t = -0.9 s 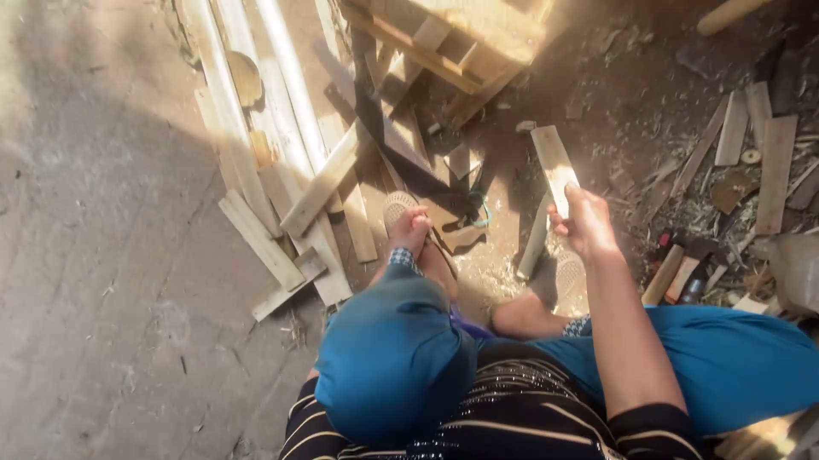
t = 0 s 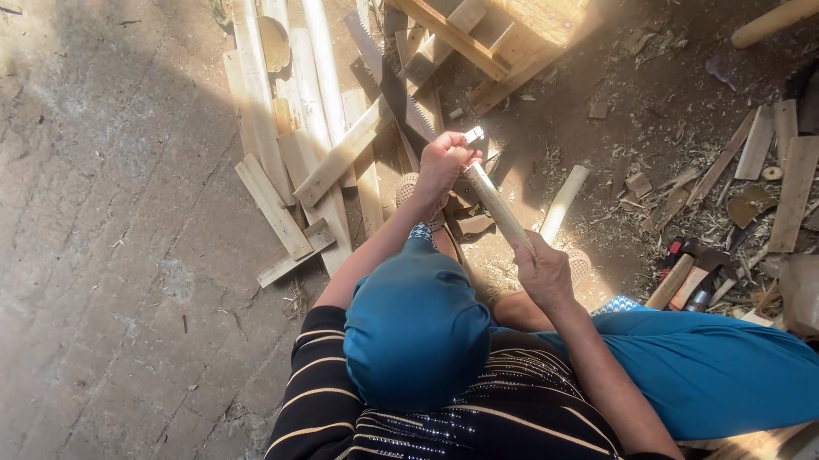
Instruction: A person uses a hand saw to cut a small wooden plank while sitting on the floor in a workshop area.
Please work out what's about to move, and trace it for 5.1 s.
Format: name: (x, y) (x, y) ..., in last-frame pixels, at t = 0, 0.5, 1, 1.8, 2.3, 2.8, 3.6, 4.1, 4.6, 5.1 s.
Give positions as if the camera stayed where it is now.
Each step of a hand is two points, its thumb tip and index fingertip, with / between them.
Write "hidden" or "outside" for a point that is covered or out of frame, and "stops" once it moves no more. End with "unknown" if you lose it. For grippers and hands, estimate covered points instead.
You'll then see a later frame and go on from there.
short pale wooden slat: (496, 204) (498, 179) (340, 109) (339, 115) (331, 129) (335, 129) (339, 125) stops
hand saw with wooden handle: (403, 109) (403, 109) (403, 109) (401, 113) (385, 106) (390, 123) (384, 129) (386, 140) (385, 130) (391, 140)
left hand: (471, 147)/(473, 142) (499, 162)/(480, 150) (358, 127)/(346, 125) (352, 121)/(334, 105) (358, 120)/(341, 95) (364, 115)/(350, 99) (361, 117)/(353, 101) (363, 118)/(354, 100) stops
right hand: (516, 242)/(515, 239) (505, 217)/(496, 214) (448, 227)/(462, 201) (444, 209)/(444, 178) (446, 199)/(446, 170) (448, 206)/(446, 174) (443, 200)/(433, 171) (453, 209)/(442, 180) (450, 207)/(439, 178) (455, 211)/(445, 181)

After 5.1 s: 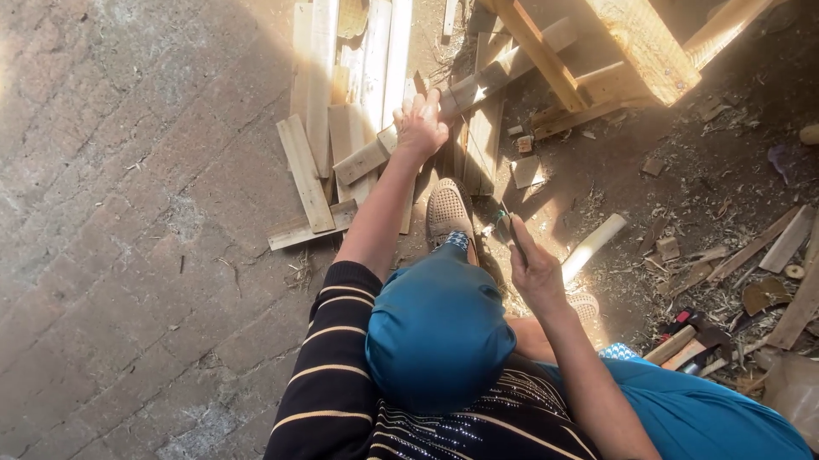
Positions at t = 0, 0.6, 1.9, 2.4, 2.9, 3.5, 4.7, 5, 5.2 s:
short pale wooden slat: (411, 123) (411, 123) (347, 151) (332, 115) stops
hand saw with wooden handle: (476, 160) (472, 164) (458, 172) (475, 181) (400, 129) (402, 112) (415, 102) stops
wooden crate frame: (604, 51) (604, 51) (604, 51) (604, 51) (604, 51) (604, 51) outside outside outside
small wooden piece: hidden hidden hidden hidden hidden (712, 266) outside outside outside
left hand: (438, 124)/(437, 101) (438, 125)/(438, 92) (390, 154)/(376, 130) (477, 192)/(461, 192) (412, 171)/(400, 161) (457, 150)/(436, 126) outside outside outside
right hand: (515, 245)/(516, 214) (509, 247)/(516, 221) (509, 243)/(509, 223) (493, 251)/(488, 227) (650, 273)/(646, 276) (680, 258)/(696, 257) outside outside outside

